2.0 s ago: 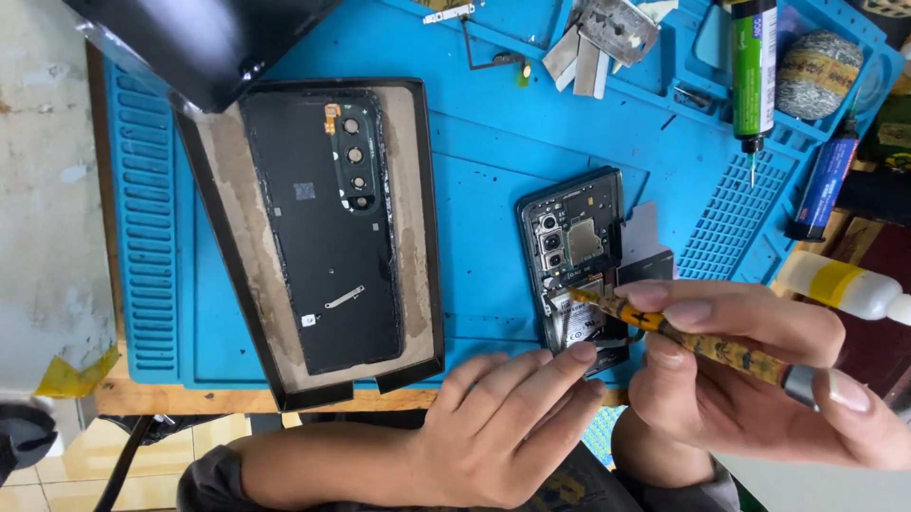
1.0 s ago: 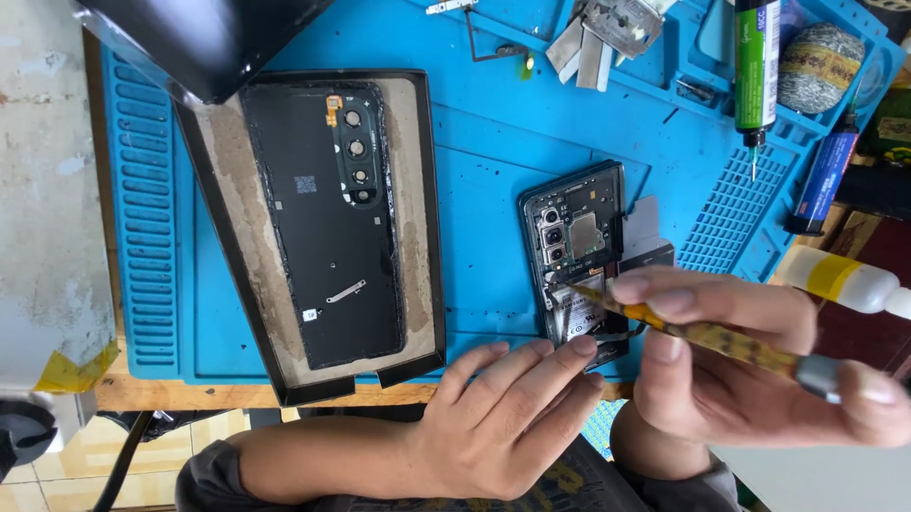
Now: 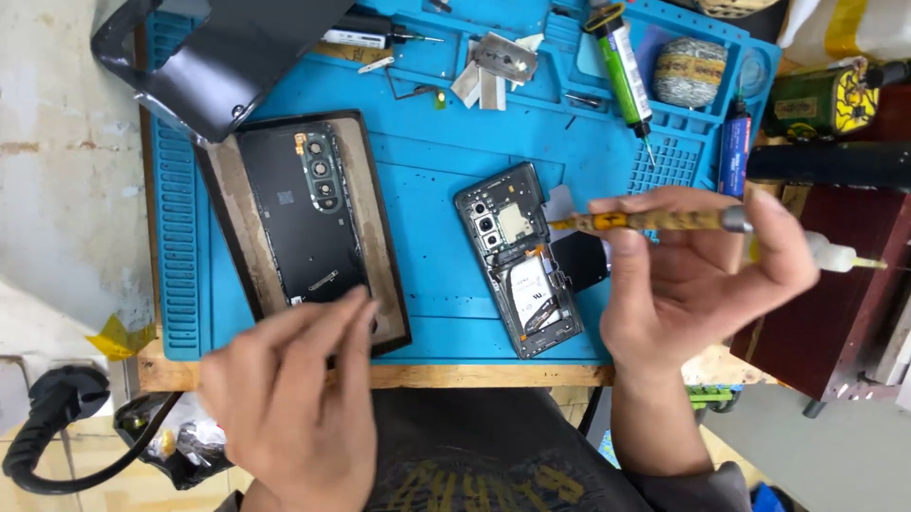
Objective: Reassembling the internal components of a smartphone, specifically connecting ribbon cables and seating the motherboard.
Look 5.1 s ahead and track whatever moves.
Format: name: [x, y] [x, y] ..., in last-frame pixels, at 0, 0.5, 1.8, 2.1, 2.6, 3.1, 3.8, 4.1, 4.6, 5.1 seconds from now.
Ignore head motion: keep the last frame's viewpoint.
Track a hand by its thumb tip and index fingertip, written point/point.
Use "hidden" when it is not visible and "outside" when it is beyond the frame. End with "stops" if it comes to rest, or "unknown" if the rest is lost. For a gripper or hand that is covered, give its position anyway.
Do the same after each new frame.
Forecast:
yellow screwdriver with silver cap: [652, 220] [637, 223] hidden hidden hidden [668, 251] [768, 220] [723, 222] [629, 242] [589, 232]
left hand: [382, 303]/[359, 292] [370, 298]/[362, 286] [682, 259]/[700, 254] [750, 380]/[665, 248] [786, 494]/[684, 275] [568, 327]/[572, 303] [415, 355]/[420, 341] [333, 374]/[338, 334] [551, 354]/[506, 301] [542, 323]/[547, 304]
right hand: [632, 216]/[751, 207] [612, 228]/[714, 215] [767, 361]/[729, 290] [720, 317]/[733, 262] [665, 279]/[728, 267] [625, 258]/[739, 222] [715, 219]/[832, 194] [718, 221]/[683, 233] [584, 246]/[604, 233] [553, 237]/[552, 216]

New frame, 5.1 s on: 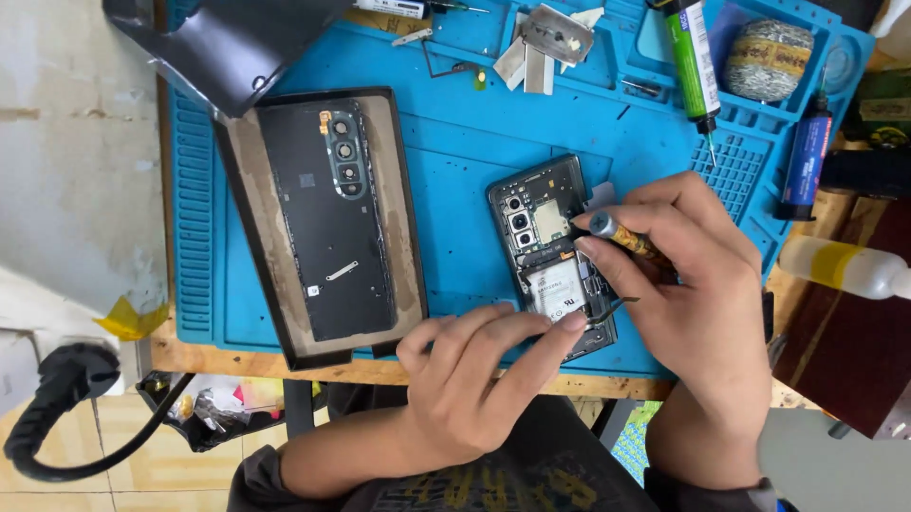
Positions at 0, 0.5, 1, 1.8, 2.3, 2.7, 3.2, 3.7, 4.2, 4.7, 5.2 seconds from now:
yellow screwdriver with silver cap: [629, 239] [620, 236] [612, 214] [654, 214] [623, 303] [616, 303] [618, 304] [626, 303] [609, 284] [661, 353] outside
left hand: [568, 337]/[575, 319] [569, 327]/[560, 314] [561, 339]/[560, 324] [563, 333]/[558, 317] [569, 329]/[553, 328] [569, 335]/[551, 332] [568, 337]/[550, 332] [563, 338]/[548, 336] [564, 355]/[548, 345] [586, 386]/[564, 372] outside
right hand: [586, 242]/[587, 218] [571, 235]/[576, 217] [574, 229]/[587, 206] [605, 220]/[617, 207] [620, 276]/[593, 270] [617, 282]/[594, 278] [618, 279]/[592, 279] [589, 284]/[598, 279] [588, 290]/[612, 272] [618, 353]/[627, 351] outside

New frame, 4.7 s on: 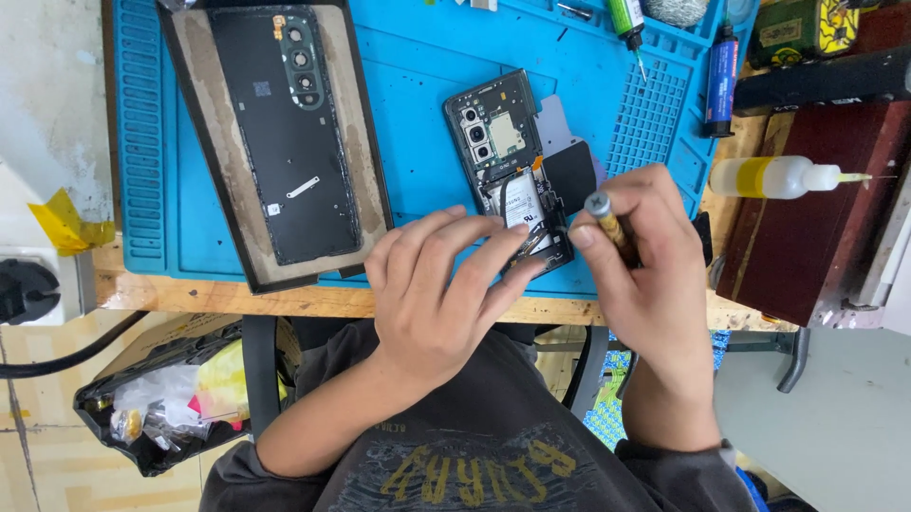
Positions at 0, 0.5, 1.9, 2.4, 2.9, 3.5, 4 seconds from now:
yellow screwdriver with silver cap: [609, 223] [613, 363] [612, 198] [630, 221] [655, 284] [681, 272] [665, 218]
left hand: [545, 257]/[523, 237] [516, 431]/[512, 410] [208, 436]/[202, 458] [417, 442]/[421, 400] [647, 237]/[655, 183] [670, 374]/[608, 202] [567, 332]/[551, 276]
right hand: [571, 228]/[580, 231] [591, 364]/[555, 377] [560, 201]/[674, 189] [607, 225]/[681, 195] [722, 361]/[675, 232] [725, 343]/[686, 220] [619, 212]/[739, 187]

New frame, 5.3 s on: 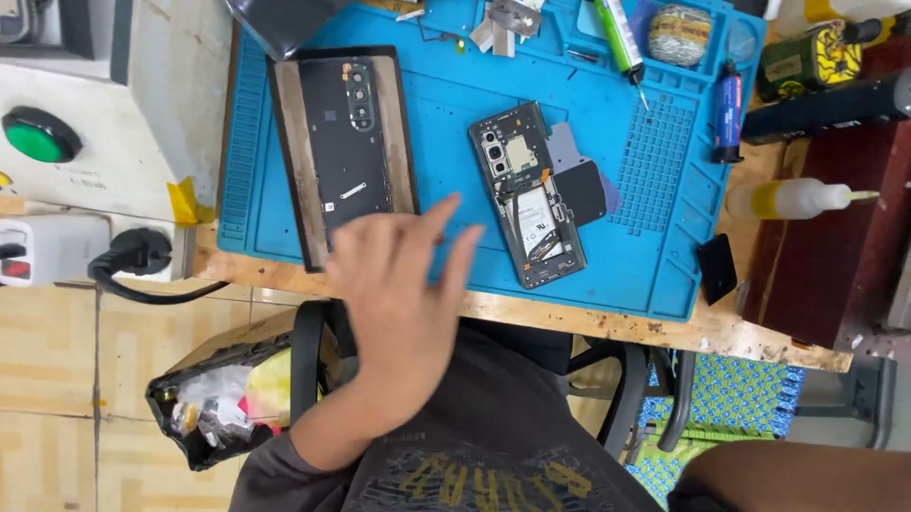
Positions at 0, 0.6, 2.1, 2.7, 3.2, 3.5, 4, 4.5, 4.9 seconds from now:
opened smartphone: [527, 195] [522, 169] [524, 168] [526, 178] [531, 195] [542, 200] [552, 198] [571, 224] [570, 210]
black and grey charging coil plate: [575, 179] [568, 151] [576, 166] [660, 159] [717, 170] [683, 175] [682, 169] [660, 167] [650, 154]
left hand: [480, 229]/[453, 198] [534, 200]/[530, 201] [526, 197]/[528, 192] [544, 212]/[532, 206] [569, 248]/[515, 189] [639, 240]/[556, 173] [569, 257]/[558, 154] [560, 277]/[609, 159] [576, 219]/[592, 151]
right hand: [854, 322]/[832, 329] [554, 163]/[552, 146] [529, 159]/[524, 143] [646, 132]/[656, 120] [739, 112]/[743, 86] [734, 138]/[725, 122] [722, 141]/[699, 128] [683, 123]/[669, 120] [661, 110]/[669, 94]

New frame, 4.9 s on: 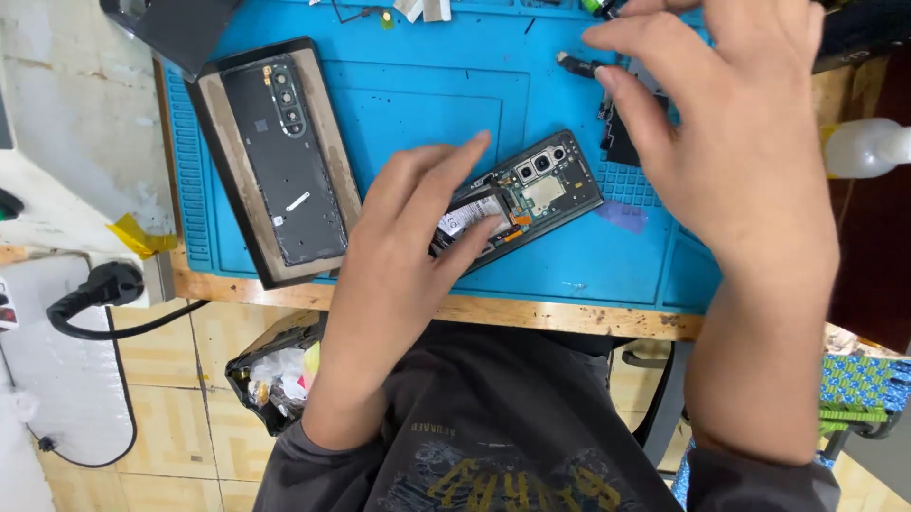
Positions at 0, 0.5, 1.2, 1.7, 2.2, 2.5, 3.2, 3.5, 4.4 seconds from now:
opened smartphone: [508, 203] [508, 194] [472, 198] [449, 206] [426, 218] [424, 217] [433, 219] [413, 216] [415, 214]
black and grey charging coil plate: [629, 114] [646, 93] stops
left hand: [496, 222]/[488, 142] [482, 188]/[495, 153] [455, 198]/[463, 164] [432, 208]/[437, 170] [418, 214]/[419, 182] [415, 213]/[416, 184] [419, 210]/[417, 194] [394, 214]/[388, 214] [399, 223]/[388, 210]
right hand: [606, 65]/[608, 44] [573, 132]/[587, 122] [525, 179]/[540, 182] [496, 198]/[498, 198] [476, 207]/[495, 231] [478, 212]/[484, 219] [496, 206]/[499, 202] [485, 177]/[489, 176] [493, 154]/[490, 163]

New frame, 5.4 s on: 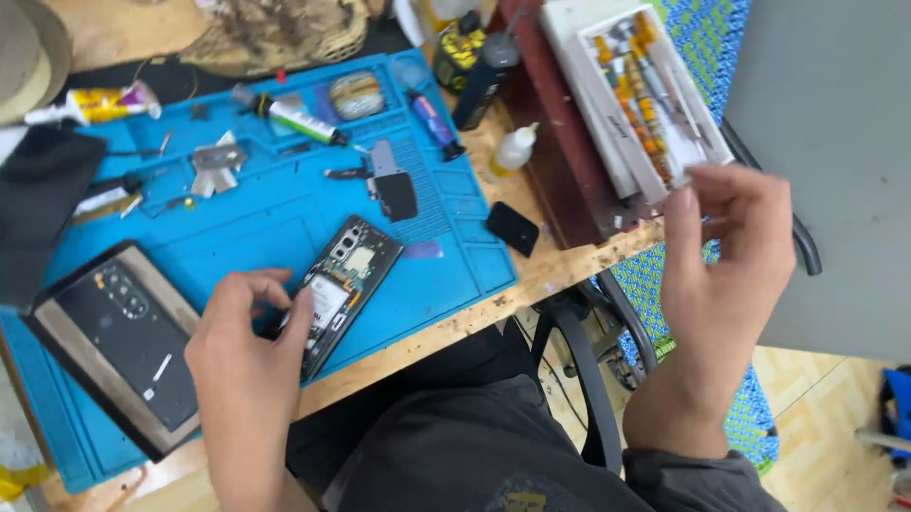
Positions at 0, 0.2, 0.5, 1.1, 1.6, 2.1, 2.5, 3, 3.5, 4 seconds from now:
opened smartphone: [333, 293] [348, 289] [357, 289] [339, 255] [315, 233] [293, 235] [278, 228] stops
orange-handled pry tool: hidden hidden [692, 130] [488, 289] [442, 229] [382, 201] [358, 250] [348, 247] [331, 263] [349, 243]
left hand: [301, 295]/[279, 310] [315, 286]/[296, 294] [321, 281]/[305, 295] [306, 264]/[295, 275] [295, 249]/[283, 248] [283, 252]/[274, 251] [265, 242]/[262, 252] [260, 235]/[257, 252] stops
right hand: [690, 188]/[697, 176] [676, 161]/[681, 152] [682, 136]/[679, 128] [482, 294]/[484, 305] [405, 250]/[384, 233] [357, 211]/[359, 200] [322, 259]/[322, 248] [318, 265]/[315, 243] [313, 284]/[300, 242] [310, 262]/[313, 242]

